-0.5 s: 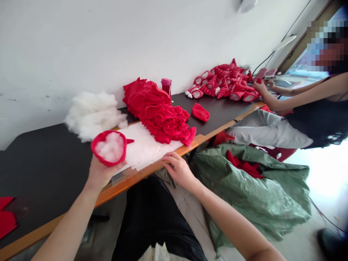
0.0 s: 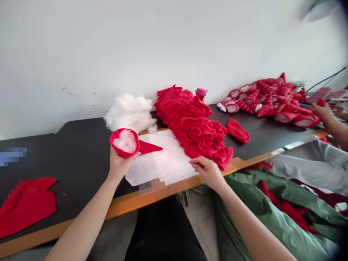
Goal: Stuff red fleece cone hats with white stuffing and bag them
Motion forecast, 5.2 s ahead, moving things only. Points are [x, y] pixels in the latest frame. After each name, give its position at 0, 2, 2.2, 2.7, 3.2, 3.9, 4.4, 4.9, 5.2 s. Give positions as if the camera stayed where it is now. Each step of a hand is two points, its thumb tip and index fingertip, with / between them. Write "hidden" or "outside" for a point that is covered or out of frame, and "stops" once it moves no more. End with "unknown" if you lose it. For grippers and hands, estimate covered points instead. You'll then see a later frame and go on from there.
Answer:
red fleece cone hat with stuffing: [125, 144] [161, 137] [162, 138] [164, 142] [159, 141] [163, 156] [168, 157] [167, 155] [169, 157]
left hand: [139, 151]/[121, 136] [166, 144]/[161, 129] [166, 144]/[161, 128] [166, 147]/[160, 130] [167, 147]/[159, 129] [166, 152]/[168, 145] [176, 160]/[173, 147] [170, 147]/[168, 145] [172, 148]/[170, 146]
right hand: [194, 163]/[189, 162] [161, 128]/[159, 132] [165, 130]/[165, 129] [163, 134]/[165, 133] [164, 135]/[159, 135] [166, 158]/[158, 144] [174, 151]/[170, 143] [181, 145]/[179, 140] [182, 151]/[180, 152]

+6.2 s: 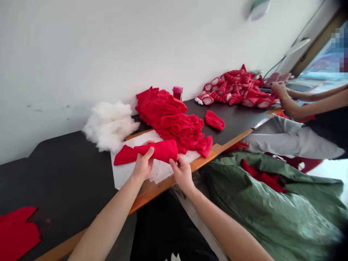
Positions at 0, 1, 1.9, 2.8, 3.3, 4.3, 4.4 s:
red fleece cone hat with stuffing: [160, 151] [147, 158] [144, 151] [145, 152] [149, 153] [143, 152] [141, 148]
left hand: [153, 146]/[151, 143] [124, 138]/[133, 143] [134, 141]/[144, 141] [137, 142]/[141, 137] [141, 144]/[149, 141] [142, 142]/[144, 140] [138, 140]/[143, 140]
right hand: [169, 159]/[169, 160] [158, 158]/[163, 163] [153, 160]/[156, 151] [145, 167]/[138, 152] [151, 167]/[144, 154] [149, 157]/[149, 146] [149, 156]/[148, 148]

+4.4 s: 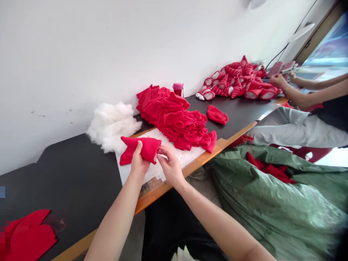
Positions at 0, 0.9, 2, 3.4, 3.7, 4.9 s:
red fleece cone hat with stuffing: [146, 149] [142, 151] [148, 149] [172, 154] [198, 156] [157, 155]
left hand: [142, 141]/[147, 140] [131, 143]/[142, 141] [146, 146]/[149, 141] unknown
right hand: [154, 156]/[152, 148] [157, 155]/[150, 151] [157, 149]/[158, 145] [174, 156]/[179, 155] [219, 159]/[219, 156] [163, 161]/[160, 166]

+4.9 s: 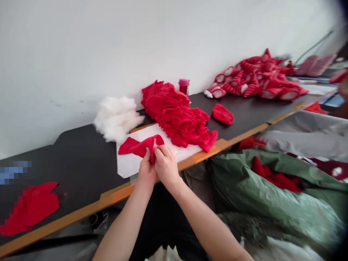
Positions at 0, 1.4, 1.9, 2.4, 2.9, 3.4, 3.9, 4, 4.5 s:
red fleece cone hat with stuffing: [149, 146] [158, 153] [175, 151] [301, 167] hidden hidden hidden hidden hidden
red fleece cone hat: [128, 147] [128, 147] [128, 147] [128, 147] [128, 147] [138, 153] stops
tuft of white stuffing: hidden hidden hidden hidden hidden hidden hidden [124, 136] [154, 132]
left hand: [148, 149]/[154, 142] [156, 150]/[152, 149] unknown
right hand: [153, 152]/[150, 157] [159, 150]/[164, 143] [179, 153]/[184, 148] [316, 167]/[324, 168] [168, 162]/[164, 163] [148, 146]/[143, 147] [122, 140]/[117, 141] [131, 130]/[128, 129] [152, 134]/[151, 134]

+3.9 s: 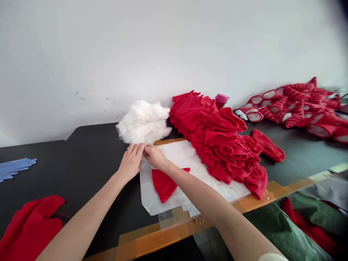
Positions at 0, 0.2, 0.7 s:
tuft of white stuffing: hidden [151, 152] [186, 153]
left hand: [137, 159]/[145, 148] [138, 154]/[145, 153] [142, 171]/[147, 163]
right hand: [146, 155]/[140, 155] [161, 147]/[158, 145] [184, 156]/[182, 155]

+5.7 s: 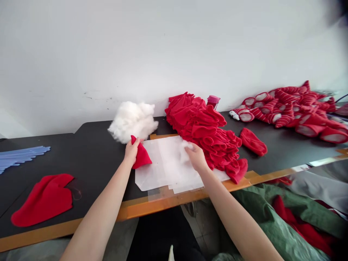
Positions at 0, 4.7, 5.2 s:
red fleece cone hat: [141, 154] [167, 160] [163, 158]
left hand: [140, 136]/[140, 138] [159, 147]/[165, 147] [156, 145]/[160, 148]
right hand: [181, 148]/[180, 145] [165, 170]/[158, 161] [169, 169]/[162, 159]

